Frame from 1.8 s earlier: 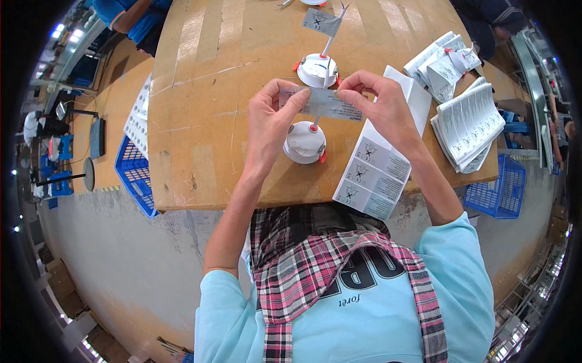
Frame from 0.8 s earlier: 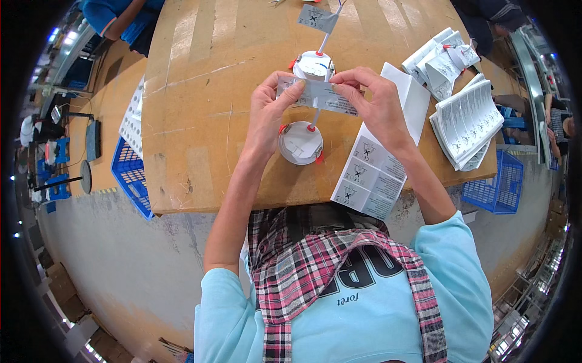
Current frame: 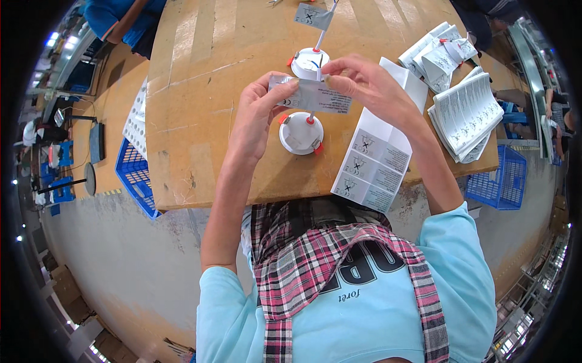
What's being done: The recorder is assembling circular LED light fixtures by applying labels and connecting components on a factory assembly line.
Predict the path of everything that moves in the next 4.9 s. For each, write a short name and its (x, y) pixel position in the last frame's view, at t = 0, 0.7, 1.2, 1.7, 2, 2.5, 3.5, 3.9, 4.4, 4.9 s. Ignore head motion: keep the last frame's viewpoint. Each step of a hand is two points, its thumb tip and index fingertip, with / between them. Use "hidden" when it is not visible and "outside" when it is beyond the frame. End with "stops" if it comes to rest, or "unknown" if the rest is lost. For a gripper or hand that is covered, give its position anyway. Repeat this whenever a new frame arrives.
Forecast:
white round LED downlight with cable: (301, 132) (304, 132) (304, 132) (303, 131) (305, 134) (308, 134) (311, 147) (310, 137) (309, 146) (290, 138)
silver printed adhesive label: (311, 94) (322, 97) (323, 89) (320, 88) (324, 88) (327, 89) (345, 110) (335, 100) (311, 105) (269, 103)
left hand: (295, 82)/(301, 84) (311, 83)/(308, 85) (311, 75)/(311, 77) (307, 74)/(311, 73) (311, 76)/(315, 74) (318, 77)/(322, 75) (344, 93)/(361, 93) (335, 80)/(344, 77) (308, 93)/(318, 99) (264, 77)/(262, 82)
right hand: (327, 83)/(326, 77) (340, 84)/(346, 80) (337, 89)/(343, 89) (337, 86)/(343, 86) (340, 88)/(346, 86) (335, 87)/(346, 76) (339, 99)/(344, 95) (340, 93)/(346, 85) (321, 98)/(329, 89) (280, 95)/(285, 85)

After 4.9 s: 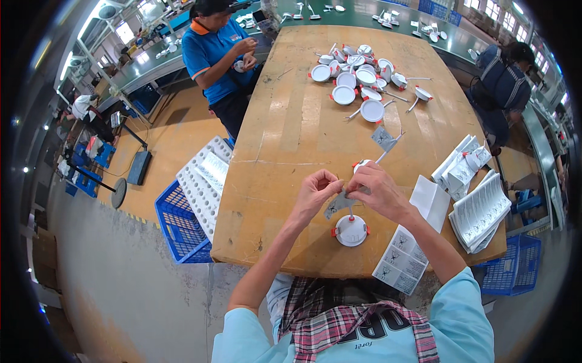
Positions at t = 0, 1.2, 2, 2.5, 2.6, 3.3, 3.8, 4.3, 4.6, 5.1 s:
silver printed adhesive label: (340, 202) (351, 208) (350, 196) (350, 196) (349, 197) (348, 192) (351, 193) (350, 203) (355, 201) (357, 200)
left hand: (340, 182)/(337, 185) (343, 202)/(341, 201) (340, 190)/(338, 191) (343, 190)/(341, 189) (344, 190)/(342, 188) (336, 193)/(340, 190) (338, 189)/(343, 187) (349, 206)/(344, 183) (351, 203)/(347, 180) (351, 200)/(350, 183)
right hand: (350, 198)/(355, 191) (358, 201)/(360, 198) (357, 189)/(359, 187) (356, 192)/(360, 178) (353, 193)/(357, 178) (354, 192)/(361, 191) (355, 192)/(359, 193) (359, 201)/(359, 199) (359, 191)/(363, 185) (357, 194)/(367, 188)

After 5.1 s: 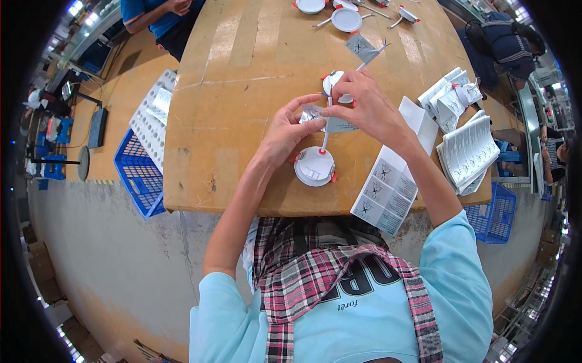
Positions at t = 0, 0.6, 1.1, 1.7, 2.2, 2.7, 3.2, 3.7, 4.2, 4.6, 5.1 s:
white round LED downlight with cable: (314, 166) (317, 171) (323, 163) (324, 163) (328, 165) (334, 160) stops
silver printed adhesive label: (327, 120) (325, 130) (326, 124) (333, 123) (337, 128) (347, 139) (342, 123) (341, 115) stops
left hand: (320, 119)/(318, 99) (345, 99)/(367, 108) (337, 105)/(345, 103) (318, 87)/(328, 83) (346, 101)/(338, 102) (334, 108)/(324, 89) (332, 121)/(328, 120) (329, 112)/(328, 111) (329, 110)/(327, 112) (331, 110)/(329, 112) (329, 106)/(316, 89)
right hand: (327, 112)/(340, 104) (332, 123)/(343, 115) (338, 116)/(346, 107) (342, 116)/(351, 106) (344, 126)/(355, 119) (355, 132)/(364, 130) (359, 122)/(358, 118) (356, 114)/(356, 112) (355, 111)/(355, 109) (358, 107)/(359, 96) (343, 106)/(352, 106)

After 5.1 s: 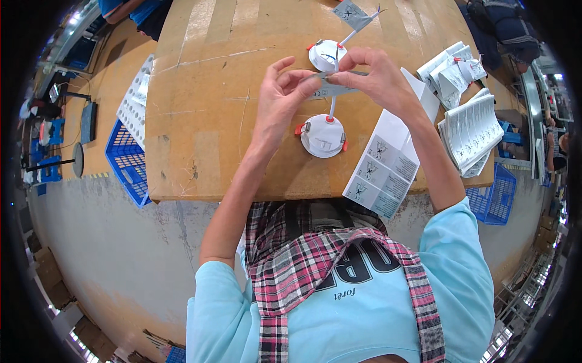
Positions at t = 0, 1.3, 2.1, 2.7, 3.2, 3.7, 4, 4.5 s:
white round LED downlight with cable: (323, 136) (318, 149) (322, 147) (324, 140) stops
silver printed adhesive label: (330, 87) (320, 105) (326, 107) (332, 90) stops
left hand: (316, 78)/(303, 60) (326, 77)/(338, 71) (336, 83)/(346, 79) (321, 79)/(324, 79) (319, 78)/(325, 79) (320, 79)/(327, 80) (316, 79)/(325, 78) (316, 79)/(322, 81)
right hand: (334, 78)/(344, 77) (337, 103)/(345, 94) (340, 98)/(346, 86) (344, 87)/(348, 80) (345, 81)/(347, 80) (345, 82)/(347, 82) (340, 81)/(344, 81) (339, 83)/(346, 82)

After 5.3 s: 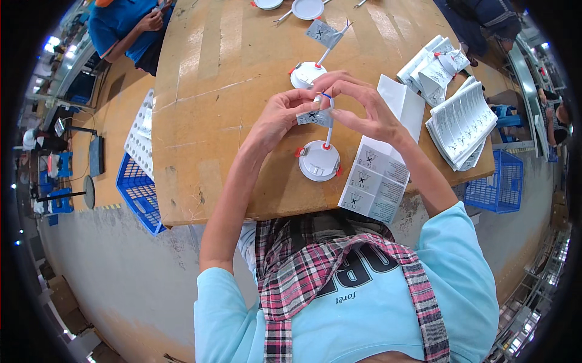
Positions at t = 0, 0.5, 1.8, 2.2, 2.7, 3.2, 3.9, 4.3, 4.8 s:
silver printed adhesive label: (314, 117) (333, 116) (327, 117) (319, 174) (338, 129) (334, 119) (336, 120) (333, 117) (339, 120)
left hand: (316, 103)/(320, 97) (304, 103)/(315, 87) (326, 96)/(321, 89) (323, 90)/(326, 94) (329, 127)/(321, 119) (324, 112)/(320, 111) (327, 114)/(322, 114) (327, 113)/(324, 104) (309, 88)/(329, 91)
right hand: (333, 114)/(329, 105) (343, 115)/(335, 101) (342, 114)/(345, 106) (345, 168)/(344, 159) (351, 125)/(349, 118) (348, 113)/(347, 109) (347, 112)/(348, 104) (335, 113)/(341, 111) (339, 111)/(347, 106)

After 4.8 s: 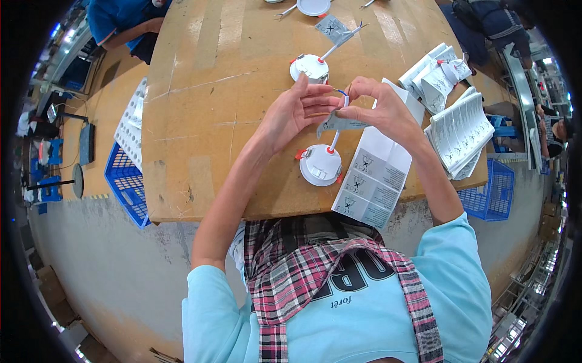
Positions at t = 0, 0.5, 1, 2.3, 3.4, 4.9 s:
silver printed adhesive label: (340, 122) (340, 119) (339, 135) (336, 129) (335, 126) (332, 117)
left hand: (312, 86)/(332, 91) (338, 123)/(330, 118) (332, 132)/(326, 131) (333, 153)/(325, 129) (324, 123)/(320, 123) (322, 112)/(320, 113)
right hand: (341, 112)/(350, 108) (341, 91)/(341, 104) (354, 93)/(356, 92) (351, 131)/(350, 131) (352, 123)/(351, 116) (347, 115)/(344, 104)

